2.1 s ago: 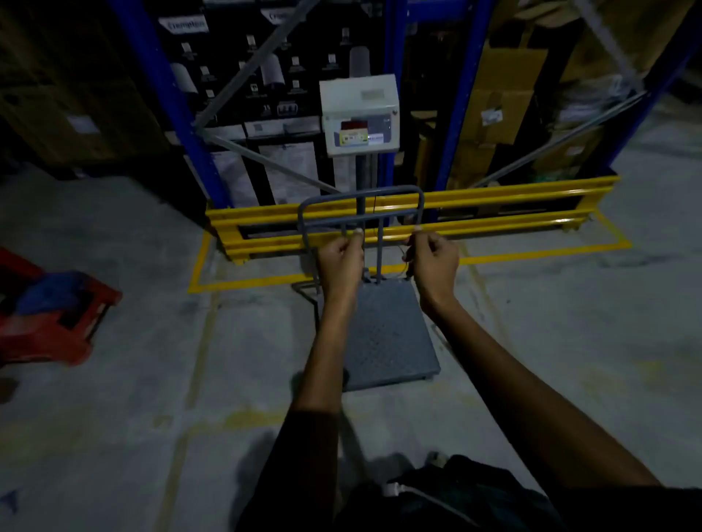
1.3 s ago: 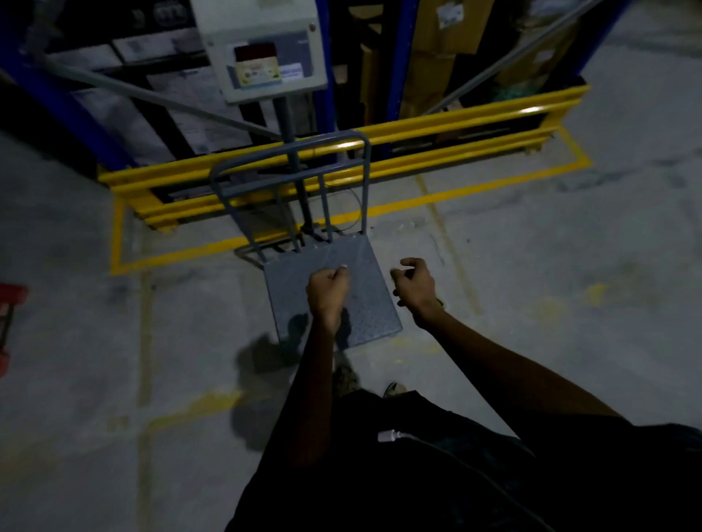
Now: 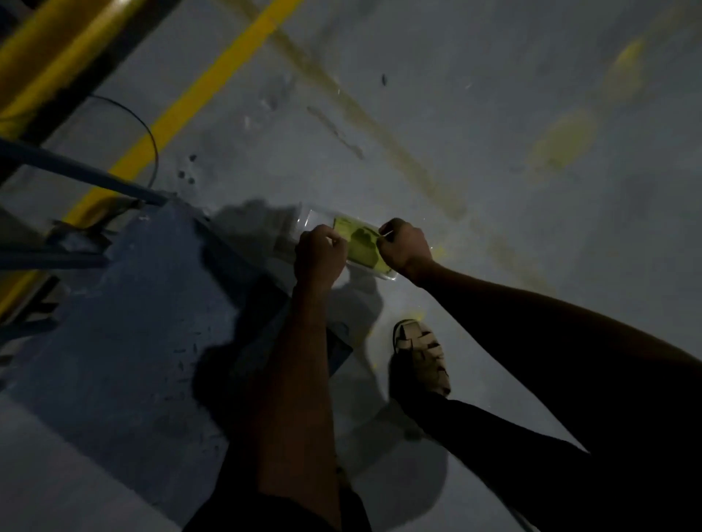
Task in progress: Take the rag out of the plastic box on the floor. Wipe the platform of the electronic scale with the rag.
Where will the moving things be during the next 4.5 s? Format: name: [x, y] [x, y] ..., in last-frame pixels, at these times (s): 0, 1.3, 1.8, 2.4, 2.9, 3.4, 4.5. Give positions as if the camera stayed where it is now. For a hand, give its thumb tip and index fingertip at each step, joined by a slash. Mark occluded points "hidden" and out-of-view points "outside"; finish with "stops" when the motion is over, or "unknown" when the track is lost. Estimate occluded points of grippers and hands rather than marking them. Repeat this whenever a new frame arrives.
yellow-green rag: [363, 245] [363, 240] [355, 254] [263, 348] [205, 412] [229, 435] [265, 378]
left hand: [344, 242]/[346, 248] [361, 253]/[352, 253] [353, 253]/[345, 277] [240, 375]/[230, 362] [179, 443]/[145, 434] [199, 451]/[211, 435] [233, 412]/[230, 423]
right hand: [381, 241]/[382, 235] [375, 239]/[379, 233] [373, 259]/[378, 242] [277, 344]/[226, 318] [181, 410]/[183, 394] [184, 479]/[187, 462] [239, 367]/[226, 343]

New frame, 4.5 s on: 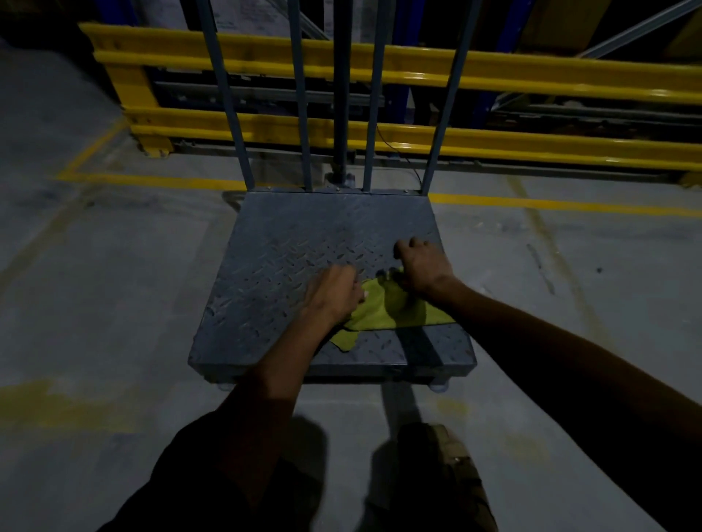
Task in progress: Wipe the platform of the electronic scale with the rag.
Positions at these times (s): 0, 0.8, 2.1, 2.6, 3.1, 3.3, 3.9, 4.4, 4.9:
yellow-green rag: [393, 306] [413, 333] [390, 333] [336, 339] [303, 327] [283, 326] [244, 312] [246, 298] [245, 314]
left hand: [362, 289]/[350, 295] [356, 318]/[355, 312] [311, 300]/[312, 297] [231, 317]/[239, 316] [223, 289]/[229, 281] [199, 299]/[201, 283] [160, 314]/[161, 299] [174, 316]/[173, 300] [173, 323]/[165, 307]
right hand: [393, 276]/[404, 254] [390, 326]/[423, 309] [344, 327]/[381, 306] [307, 335]/[337, 303] [269, 331]/[293, 296] [240, 334]/[261, 295] [218, 313]/[231, 282] [215, 302]/[218, 278] [207, 332]/[211, 303]

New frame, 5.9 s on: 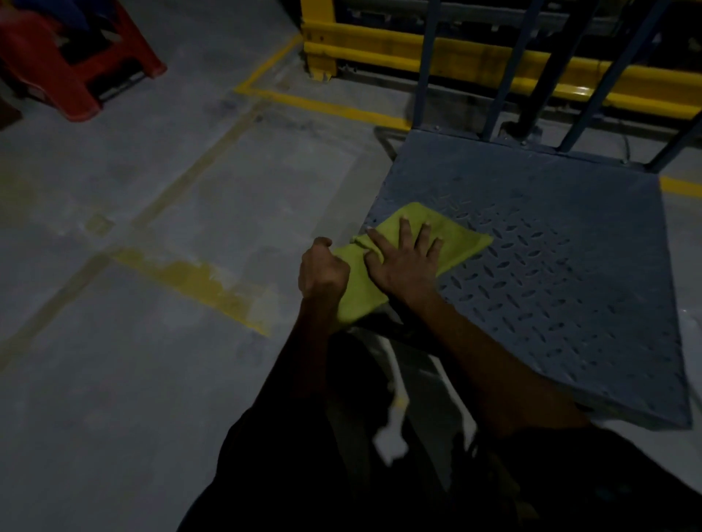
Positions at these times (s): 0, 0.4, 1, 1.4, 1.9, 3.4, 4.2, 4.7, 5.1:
yellow-green rag: [399, 255] [401, 256] [497, 260] [463, 270] [442, 253] [536, 234] [568, 222] [499, 194] [485, 183]
left hand: [339, 259]/[328, 242] [347, 263]/[327, 249] [365, 245]/[358, 230] [381, 234]/[377, 220] [405, 229]/[390, 213] [439, 229]/[424, 207] [414, 211]/[407, 208] [407, 206]/[396, 193] [419, 206]/[409, 209]
right hand: [365, 257]/[373, 231] [360, 259]/[367, 234] [470, 247]/[499, 232] [445, 267]/[469, 243] [408, 246]/[441, 226] [515, 217]/[556, 214] [542, 197]/[588, 205] [476, 185]/[512, 175] [447, 171]/[483, 164]

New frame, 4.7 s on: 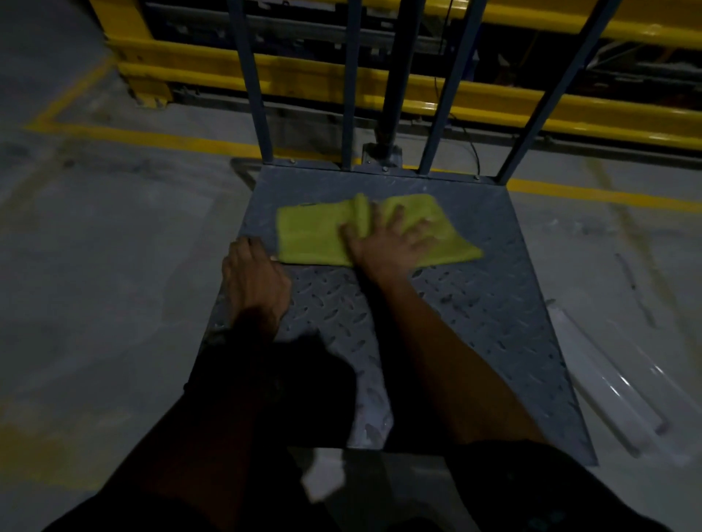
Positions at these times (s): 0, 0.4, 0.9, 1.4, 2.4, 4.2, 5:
yellow-green rag: [371, 230] [354, 220] [295, 231] [313, 230] [323, 227] [320, 178] [304, 185]
left hand: [269, 266]/[254, 250] [281, 267]/[274, 267] [257, 274]/[254, 270] [242, 260]/[228, 246] [269, 240]/[266, 229] [274, 251]/[268, 238] [270, 264]/[259, 246]
right hand: [344, 226]/[379, 206] [309, 213]/[348, 198] [250, 270]/[264, 228] [254, 249]/[278, 217] [286, 226]/[313, 198] [278, 170]/[335, 161] [282, 176]/[294, 167]

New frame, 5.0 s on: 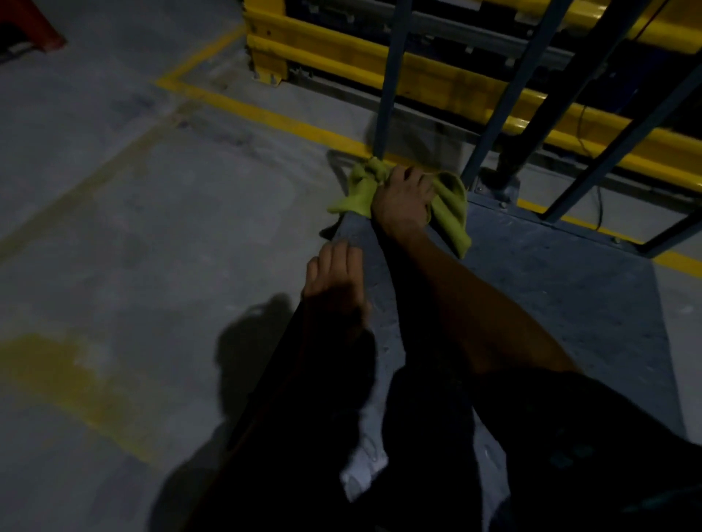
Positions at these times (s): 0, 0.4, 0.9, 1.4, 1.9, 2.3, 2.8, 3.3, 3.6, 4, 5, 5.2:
yellow-green rag: [406, 202] [434, 223] [483, 268] [549, 282] [546, 275] [559, 261] [590, 272] [575, 261] [608, 281] [597, 273] [616, 388] [627, 479]
left hand: [359, 286]/[352, 263] [349, 273]/[351, 254] [416, 300]/[419, 270] [508, 322]/[499, 283] [514, 332]/[508, 289] [495, 335]/[484, 291] [495, 339]/[482, 289] [493, 338]/[481, 287] [492, 338]/[484, 285] [493, 338]/[487, 292] [563, 455]/[571, 408] [584, 484]/[594, 431]
right hand: [387, 187]/[401, 180] [414, 221]/[430, 202] [451, 262]/[474, 239] [525, 272]/[549, 253] [532, 258]/[549, 239] [544, 251]/[557, 236] [577, 264]/[597, 254] [573, 262]/[587, 247] [583, 272]/[607, 258] [601, 278]/[626, 263] [628, 410]/[654, 385] [639, 515]/[679, 490]

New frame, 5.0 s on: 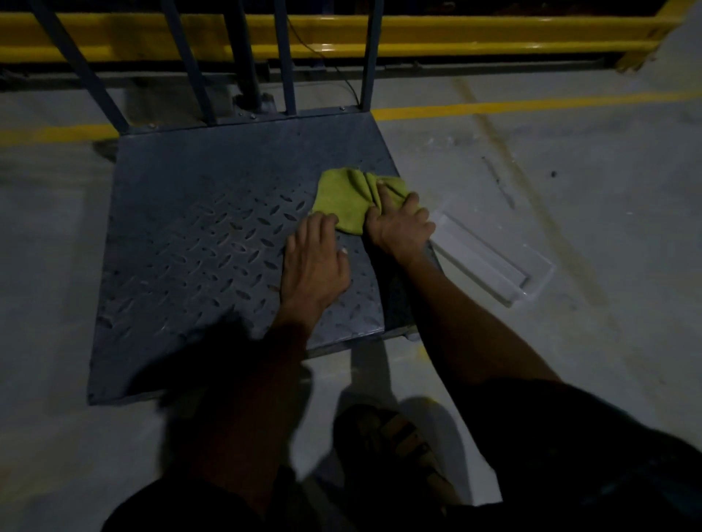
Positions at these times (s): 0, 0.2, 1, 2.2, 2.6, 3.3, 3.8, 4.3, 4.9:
yellow-green rag: [367, 201] [387, 247] [403, 256] [349, 306] [285, 321] [209, 340] [216, 339] [175, 327] [161, 319]
left hand: [341, 254]/[333, 224] [357, 262]/[351, 229] [387, 277]/[378, 277] [333, 353]/[325, 306] [274, 378]/[232, 317] [227, 384]/[178, 323] [231, 386]/[193, 319] [155, 378]/[120, 329] [78, 335]/[124, 347]
right hand: [375, 208]/[387, 187] [396, 261]/[413, 235] [400, 254]/[421, 259] [354, 346]/[351, 278] [284, 352]/[274, 284] [252, 385]/[231, 292] [249, 375]/[228, 290] [175, 364]/[148, 305] [126, 350]/[123, 316]

